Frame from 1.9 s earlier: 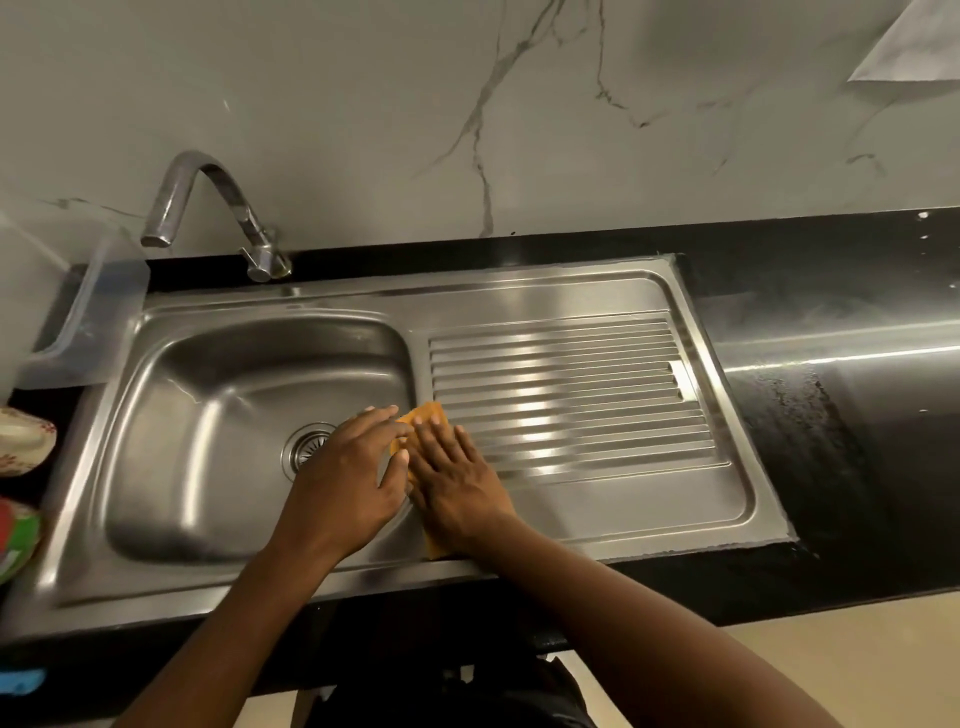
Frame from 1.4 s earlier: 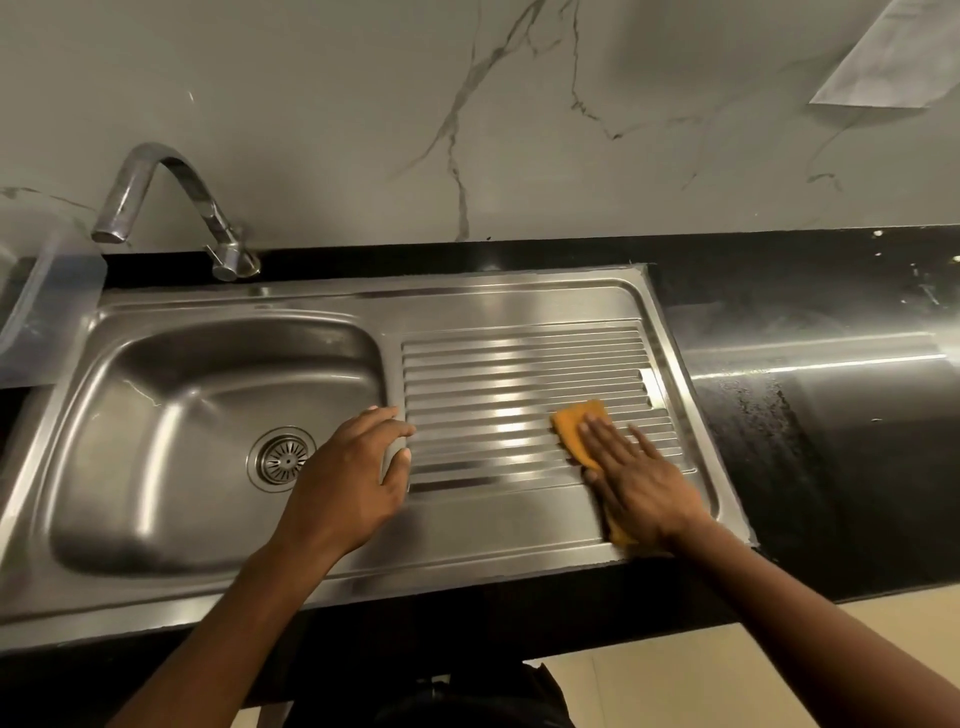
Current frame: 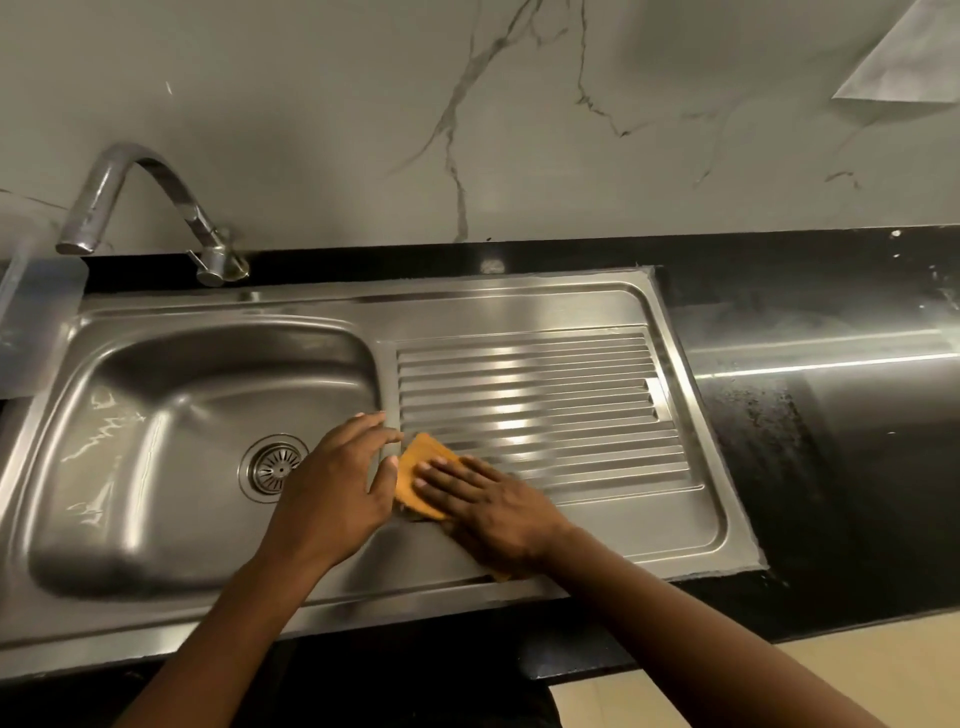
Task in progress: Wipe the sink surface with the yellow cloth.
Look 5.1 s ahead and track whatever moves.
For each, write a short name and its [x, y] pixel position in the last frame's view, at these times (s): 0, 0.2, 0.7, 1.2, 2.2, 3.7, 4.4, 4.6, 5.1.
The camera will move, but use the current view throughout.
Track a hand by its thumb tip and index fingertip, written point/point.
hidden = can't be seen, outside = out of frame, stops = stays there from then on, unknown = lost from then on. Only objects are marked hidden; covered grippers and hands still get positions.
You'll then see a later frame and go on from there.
yellow cloth: [442, 492] [553, 456] [627, 347] [440, 357] [623, 327] [367, 569] [416, 448] [342, 480] [394, 542]
left hand: [391, 460]/[400, 436] [410, 459]/[419, 433] [398, 461]/[407, 435] [363, 460]/[376, 440] [365, 461]/[376, 439] [182, 585]/[209, 547] [174, 634]/[186, 600] [182, 629]/[192, 594] [144, 651]/[152, 610]
right hand: [442, 518]/[421, 477] [544, 467]/[540, 425] [599, 345]/[633, 322] [402, 372]/[436, 336] [586, 329]/[626, 308] [365, 552]/[346, 552] [396, 481]/[401, 436] [319, 505]/[322, 478] [388, 502]/[373, 505]

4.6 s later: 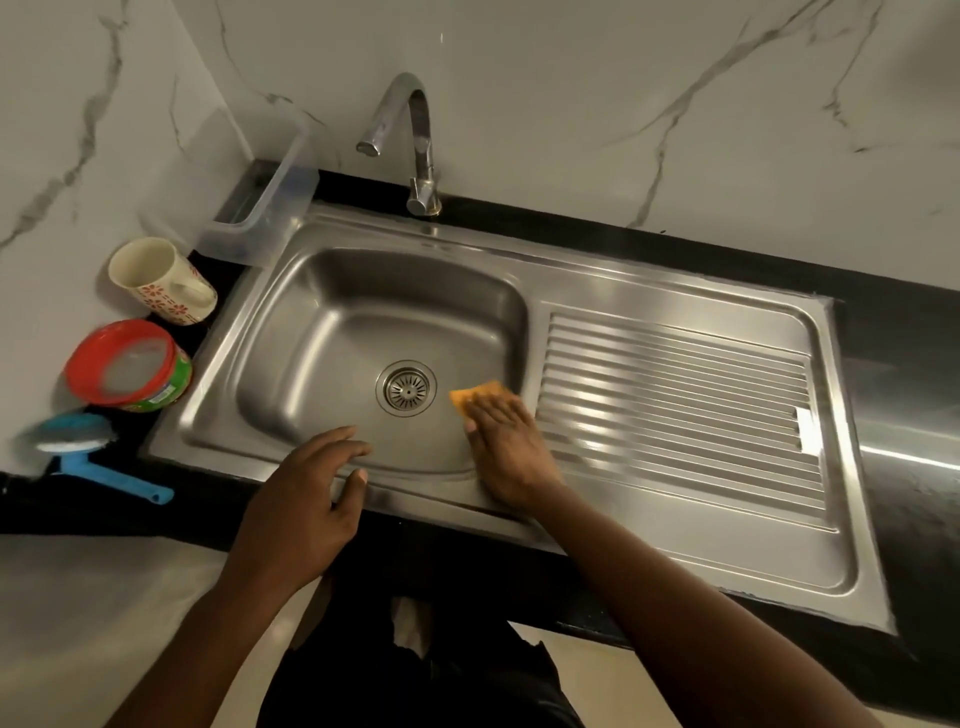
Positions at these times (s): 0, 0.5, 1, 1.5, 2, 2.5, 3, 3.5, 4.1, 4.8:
yellow cloth: [486, 408] [540, 468] [492, 523] [286, 478] [213, 421] [245, 391] [212, 379] [282, 301] [268, 405] [332, 269]
left hand: [361, 475]/[370, 452] [330, 481]/[339, 453] [263, 487]/[284, 459] [191, 467]/[212, 439] [146, 421]/[166, 396] [125, 411]/[147, 387] [159, 420]/[187, 399] [140, 406]/[177, 392] [177, 389]/[213, 375] [169, 384]/[206, 368]
right hand: [468, 421]/[466, 402] [547, 430]/[525, 431] [506, 568]/[474, 501] [269, 498]/[292, 444] [206, 422]/[236, 420] [238, 358]/[268, 394] [221, 405]/[212, 353] [295, 282]/[291, 284] [278, 411]/[264, 412] [330, 229]/[333, 257]

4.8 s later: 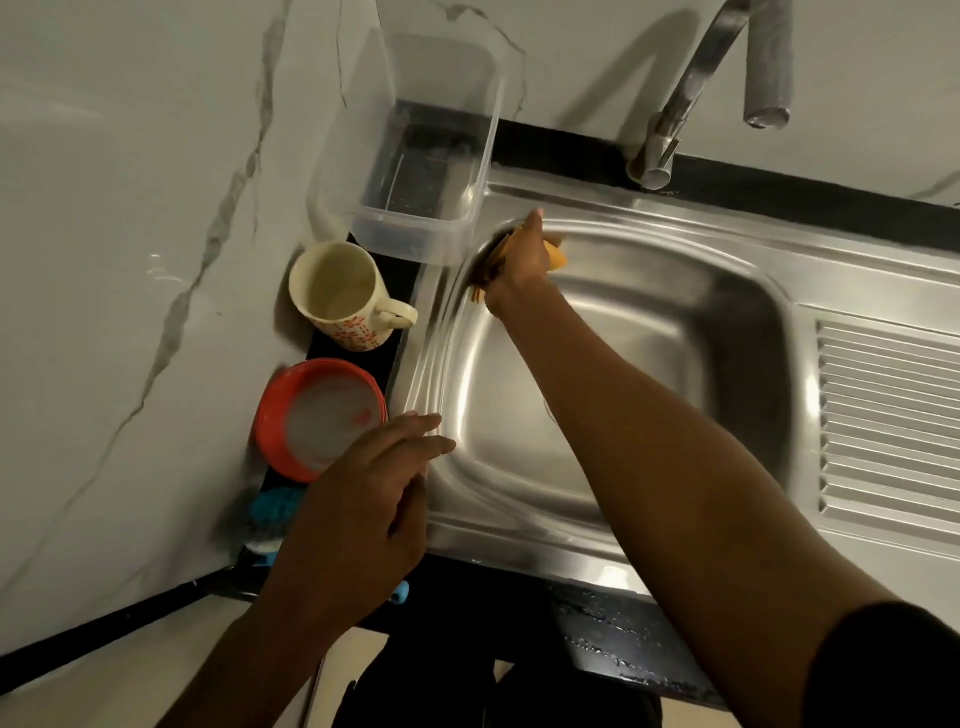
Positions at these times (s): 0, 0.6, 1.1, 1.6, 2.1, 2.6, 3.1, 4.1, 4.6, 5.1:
yellow cloth: [510, 260] [461, 394] [556, 364] [483, 351] [544, 483] hidden hidden [732, 331] [698, 320] [669, 311]
left hand: [421, 471]/[451, 438] [445, 459]/[475, 425] [462, 449]/[492, 426] [470, 465]/[495, 441] [490, 465]/[520, 446] [477, 469]/[507, 448] [495, 461]/[527, 441] [554, 466]/[580, 428] [557, 459]/[577, 428] [555, 467]/[577, 433]
right hand: [521, 209]/[504, 241] [455, 424]/[456, 442] [569, 355]/[562, 359] [490, 394]/[474, 354] [560, 496]/[559, 516] [543, 501]/[559, 520] [486, 493]/[493, 506] [776, 367]/[770, 358] unknown

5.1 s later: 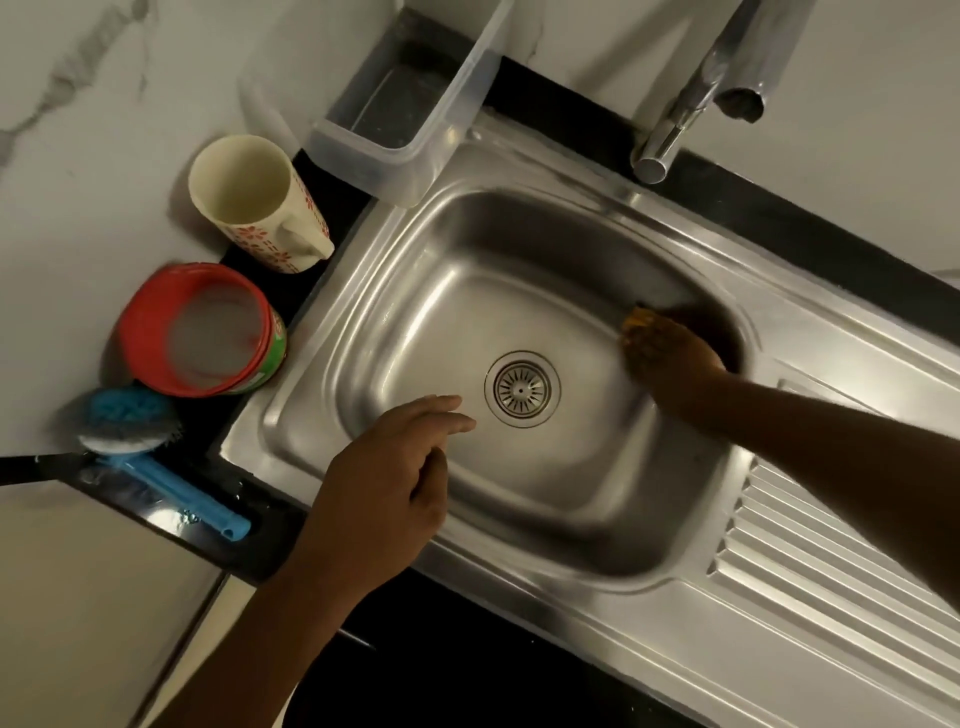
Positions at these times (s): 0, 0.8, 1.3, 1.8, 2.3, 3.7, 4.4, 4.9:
yellow cloth: [641, 326] [620, 338] [520, 476] [440, 324] [618, 326] [517, 472] [526, 452] [380, 360]
left hand: [433, 450]/[469, 421] [384, 462]/[426, 448] [395, 452]/[436, 440] [371, 443]/[411, 430] [368, 451]/[411, 437] [370, 455]/[415, 427] [520, 478]/[507, 322] [358, 259]/[357, 260]
right hand: [642, 370]/[621, 326] [613, 390]/[615, 338] [522, 488]/[530, 489] [453, 355]/[445, 325] [586, 332]/[608, 321] [537, 466]/[517, 459] [592, 429]/[543, 370] [416, 368]/[437, 243]

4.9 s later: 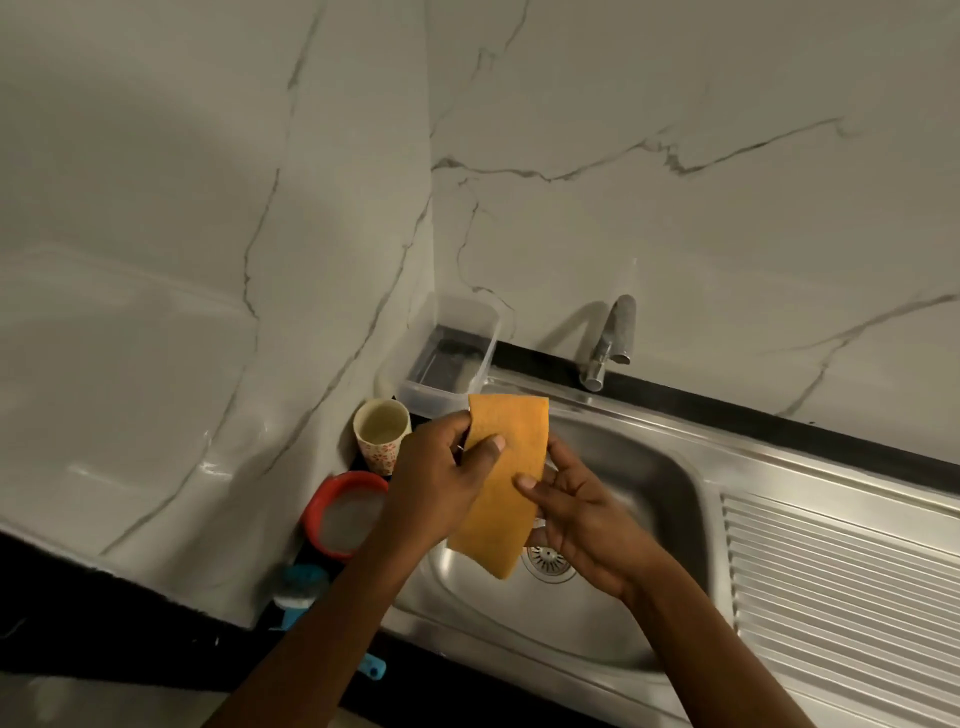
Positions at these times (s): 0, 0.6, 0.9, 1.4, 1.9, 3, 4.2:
yellow cloth: [502, 480] [455, 335] [440, 344] [440, 364] [450, 365] stops
blue dish brush: [303, 620] [303, 620] [303, 620] [303, 620] [303, 620] [304, 624] [339, 542]
left hand: [501, 431]/[488, 437] [409, 388]/[392, 354] [406, 426]/[396, 394] [393, 437]/[382, 409] [386, 479]/[376, 441] [250, 683]/[254, 639] [283, 588]/[292, 549]
right hand: [524, 477]/[519, 425] [471, 325]/[476, 300] [457, 330]/[457, 308] [443, 332]/[456, 324] [448, 383]/[435, 374] [338, 670]/[342, 633] [333, 573]/[331, 583]

